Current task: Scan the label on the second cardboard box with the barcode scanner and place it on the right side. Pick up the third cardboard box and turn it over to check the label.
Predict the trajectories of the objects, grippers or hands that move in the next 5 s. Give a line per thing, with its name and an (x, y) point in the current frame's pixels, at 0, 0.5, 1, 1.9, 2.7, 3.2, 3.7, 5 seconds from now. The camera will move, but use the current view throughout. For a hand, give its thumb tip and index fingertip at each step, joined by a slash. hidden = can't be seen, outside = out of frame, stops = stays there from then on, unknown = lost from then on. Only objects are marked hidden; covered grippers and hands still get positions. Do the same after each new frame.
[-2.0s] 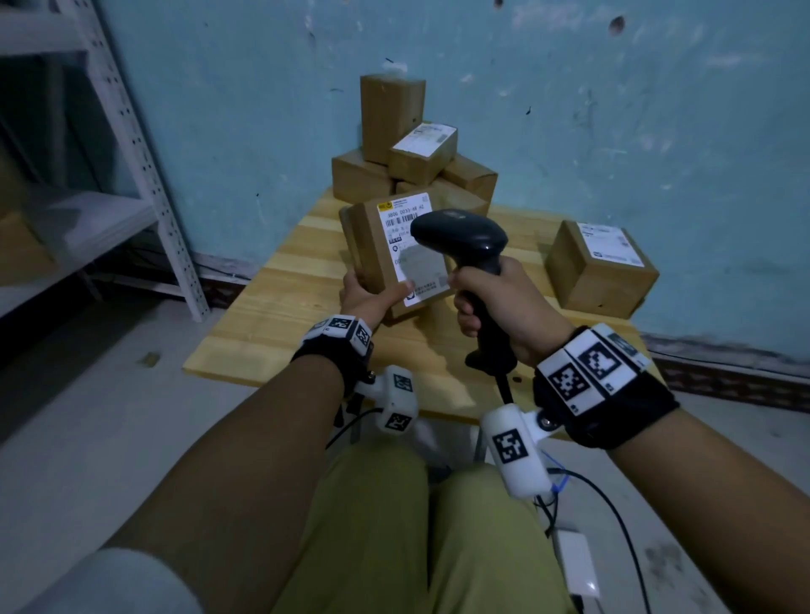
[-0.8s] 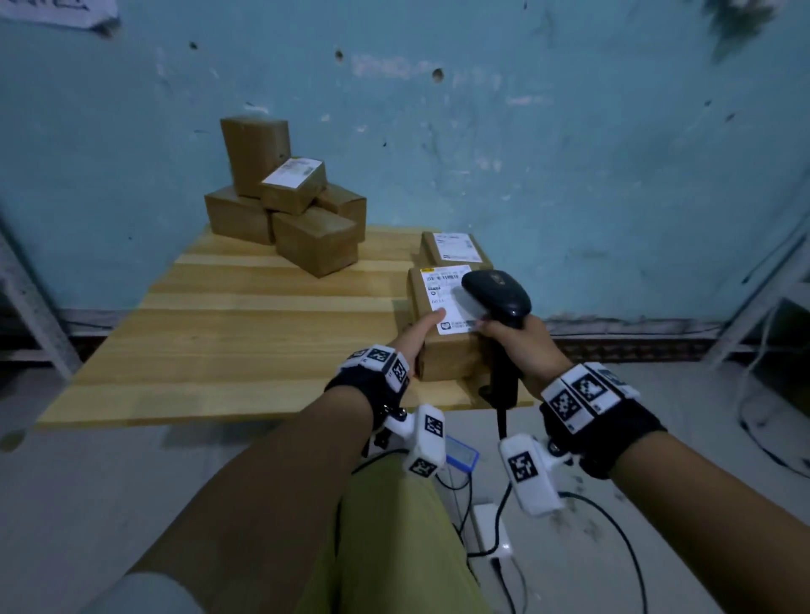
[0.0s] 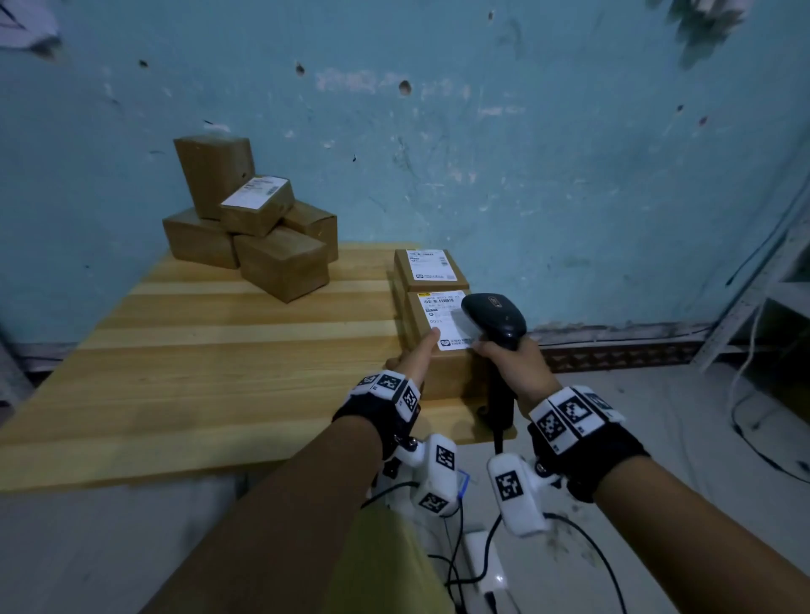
black handheld barcode scanner: (499, 348) (496, 341) (450, 295) (340, 315) (309, 195) (285, 207) (286, 196) (288, 326)
small cardboard box with white label: (256, 204) (256, 204) (256, 204) (256, 204) (255, 201) (258, 205) (249, 184) (237, 320)
left hand: (440, 324)/(411, 351) (444, 316)/(427, 346) (349, 315)/(341, 348) (242, 311)/(244, 329) (228, 204)/(208, 208) (227, 208)/(230, 217) (233, 203)/(222, 202) (230, 381)/(189, 356)
right hand: (471, 345)/(474, 336) (469, 340)/(472, 334) (421, 293)/(429, 287) (311, 301)/(324, 315) (291, 185)/(293, 191) (268, 199)/(268, 204) (262, 190)/(259, 194) (260, 307)/(269, 311)

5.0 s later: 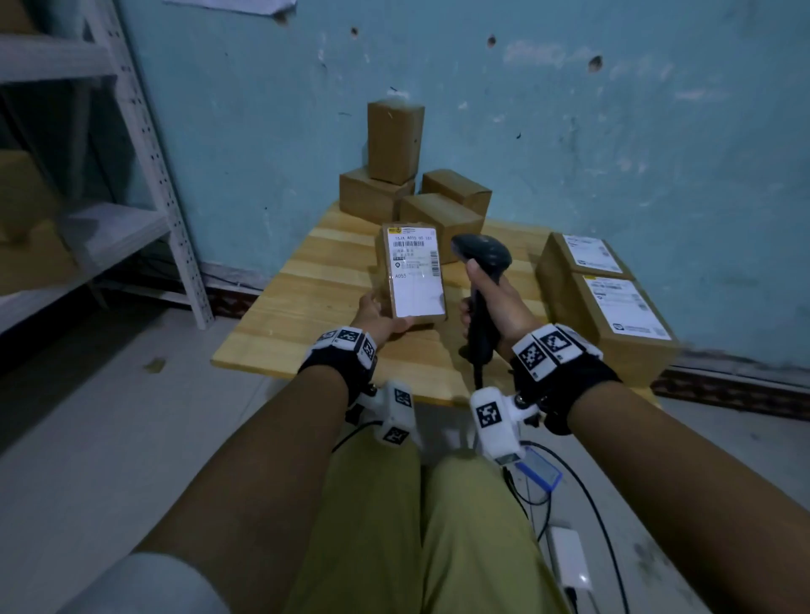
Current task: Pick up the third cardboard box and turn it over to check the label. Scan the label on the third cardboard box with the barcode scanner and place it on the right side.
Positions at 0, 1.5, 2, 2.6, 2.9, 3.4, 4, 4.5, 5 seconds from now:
black handheld barcode scanner: (482, 285) (457, 293) (484, 284) (655, 200) (666, 230) (652, 243) (591, 208) (502, 260) (503, 286)
small cardboard box with white label: (413, 273) (409, 273) (425, 284) (581, 193) (601, 227) (598, 235) stops
left hand: (409, 324)/(372, 296) (413, 328)/(381, 298) (424, 311)/(403, 287) (579, 198)/(567, 196) (611, 223)/(576, 233) (601, 227)/(557, 226) (484, 231)/(483, 238) (414, 254)/(411, 258) (468, 217)/(454, 180)
right hand: (465, 263)/(464, 269) (469, 243)/(433, 301) (466, 246)/(465, 281) (635, 183)/(641, 191) (651, 214)/(652, 226) (637, 226)/(641, 234) (573, 194)/(582, 205) (485, 254)/(492, 262) (486, 274)/(501, 288)

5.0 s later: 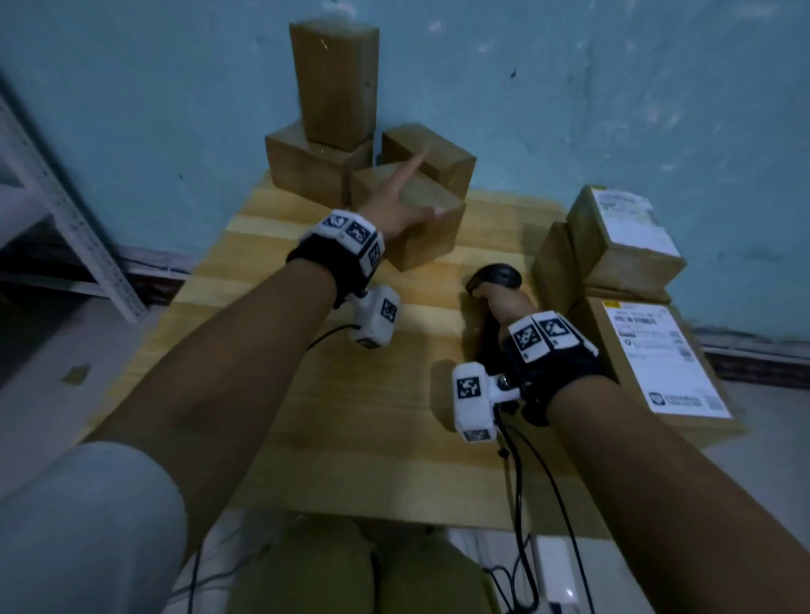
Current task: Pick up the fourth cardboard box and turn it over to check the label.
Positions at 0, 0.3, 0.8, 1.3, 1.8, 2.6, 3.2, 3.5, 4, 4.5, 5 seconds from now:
medium taped cardboard box with label: (411, 215) (400, 209) (392, 208) (387, 208) (382, 205) (397, 225) (385, 285) (380, 303) (384, 276) (367, 260) (372, 262)
left hand: (442, 212)/(421, 151) (449, 247)/(453, 203) (447, 236)/(448, 191) (446, 226)/(433, 198) (428, 212)/(414, 187) (425, 224)/(369, 179) (429, 290)/(363, 232) (423, 301)/(353, 246) (383, 295)/(313, 217) (364, 261)/(286, 229) (377, 239)/(290, 235)

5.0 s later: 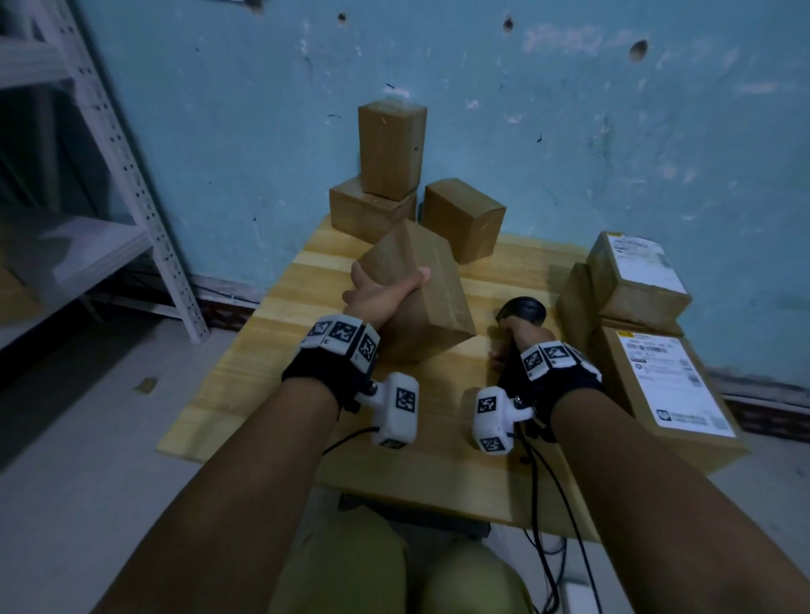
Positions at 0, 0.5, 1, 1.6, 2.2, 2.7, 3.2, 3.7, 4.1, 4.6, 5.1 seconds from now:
black handheld barcode scanner: (516, 332) (514, 346) (518, 328) (523, 304) (503, 308) (501, 329) (505, 329) (508, 332) (507, 317) (510, 329) (507, 326)
medium taped cardboard box with label: (415, 290) (422, 293) (429, 295) (425, 292) (423, 306) (428, 322) (437, 323) (434, 321) (430, 297) (439, 311) (433, 310)
left hand: (421, 270)/(351, 266) (447, 284)/(358, 262) (463, 294)/(365, 260) (460, 290)/(360, 263) (430, 294)/(352, 299) (407, 309)/(390, 298) (413, 293)/(423, 324) (420, 292)/(409, 323) (445, 315)/(362, 277) (445, 374)/(375, 286) (454, 332)/(390, 301)
right hand: (498, 324)/(509, 339) (513, 292)/(540, 321) (485, 277)/(500, 284) (501, 328)/(500, 330) (466, 316)/(483, 324) (476, 346)/(491, 339) (485, 336)/(489, 342) (489, 334)/(492, 347) (476, 319)/(490, 327) (491, 329)/(511, 334) (493, 327)/(510, 331)

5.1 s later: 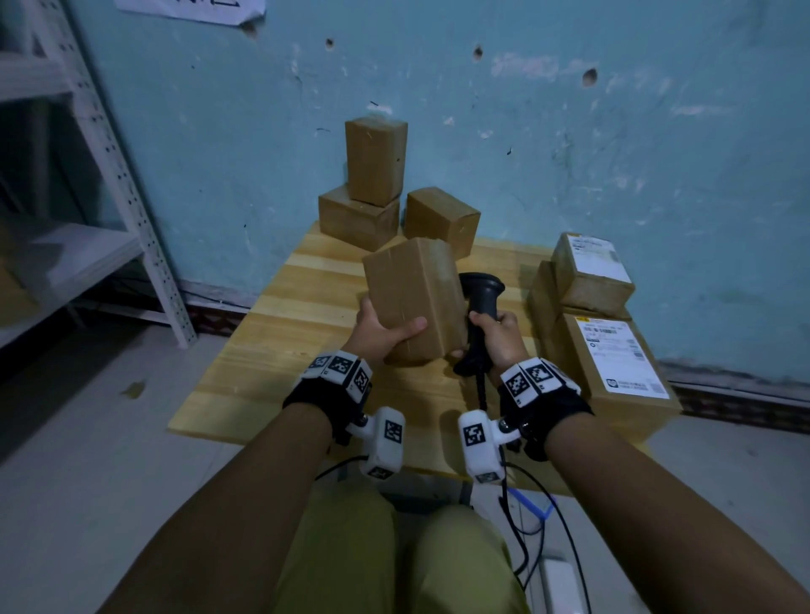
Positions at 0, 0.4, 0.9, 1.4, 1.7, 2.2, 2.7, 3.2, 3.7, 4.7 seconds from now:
medium taped cardboard box with label: (416, 300) (415, 290) (418, 292) (422, 294) (419, 288) (412, 279) (396, 278) (407, 279) (411, 293) (412, 280)
left hand: (435, 316)/(378, 294) (404, 285)/(383, 289) (414, 286)/(386, 296) (397, 299)/(382, 295) (394, 301)/(370, 290) (393, 300)/(385, 290) (395, 308)/(372, 298) (410, 315)/(371, 305) (354, 283)/(346, 288) (383, 306)/(365, 305)
right hand: (468, 314)/(483, 318) (461, 315)/(473, 318) (473, 308)/(485, 308) (475, 300)/(486, 306) (470, 300)/(482, 310) (467, 309)/(482, 317) (456, 310)/(471, 316) (451, 303)/(454, 310) (461, 300)/(467, 304) (460, 299)/(461, 308)

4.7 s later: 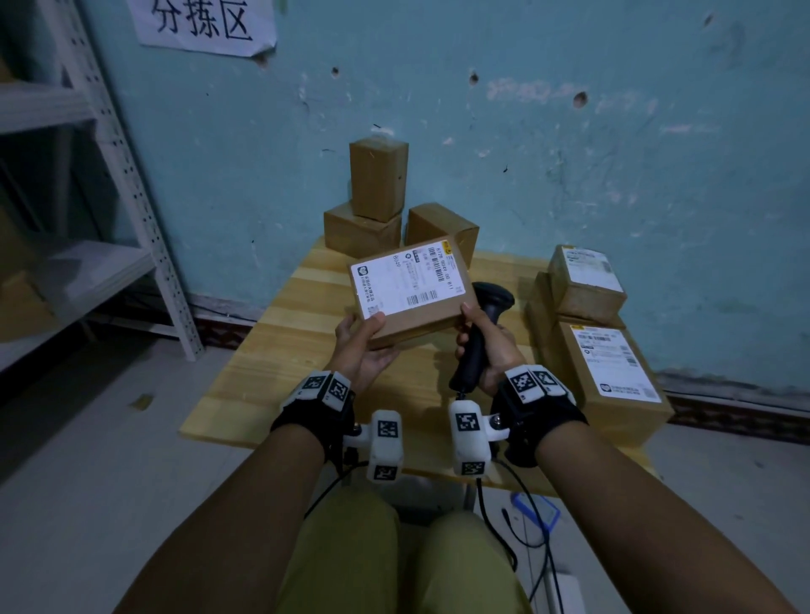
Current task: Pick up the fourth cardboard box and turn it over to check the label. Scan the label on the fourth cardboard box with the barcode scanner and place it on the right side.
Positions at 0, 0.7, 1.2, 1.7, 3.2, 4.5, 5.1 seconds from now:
black handheld barcode scanner: (481, 328) (494, 312) (480, 327) (477, 330) (444, 306) (476, 313) (481, 318)
medium taped cardboard box with label: (413, 290) (421, 326) (408, 301) (389, 308) (368, 297) stops
left hand: (385, 315)/(368, 315) (392, 338)/(397, 322) (388, 328)/(392, 313) (382, 333)/(369, 309) (379, 323)/(334, 317) stops
right hand: (458, 307)/(459, 316) (470, 295)/(474, 304) (457, 308)/(455, 318) (466, 296)/(458, 312) (461, 262)/(425, 319) (495, 268)/(451, 325) (498, 275)/(455, 331)

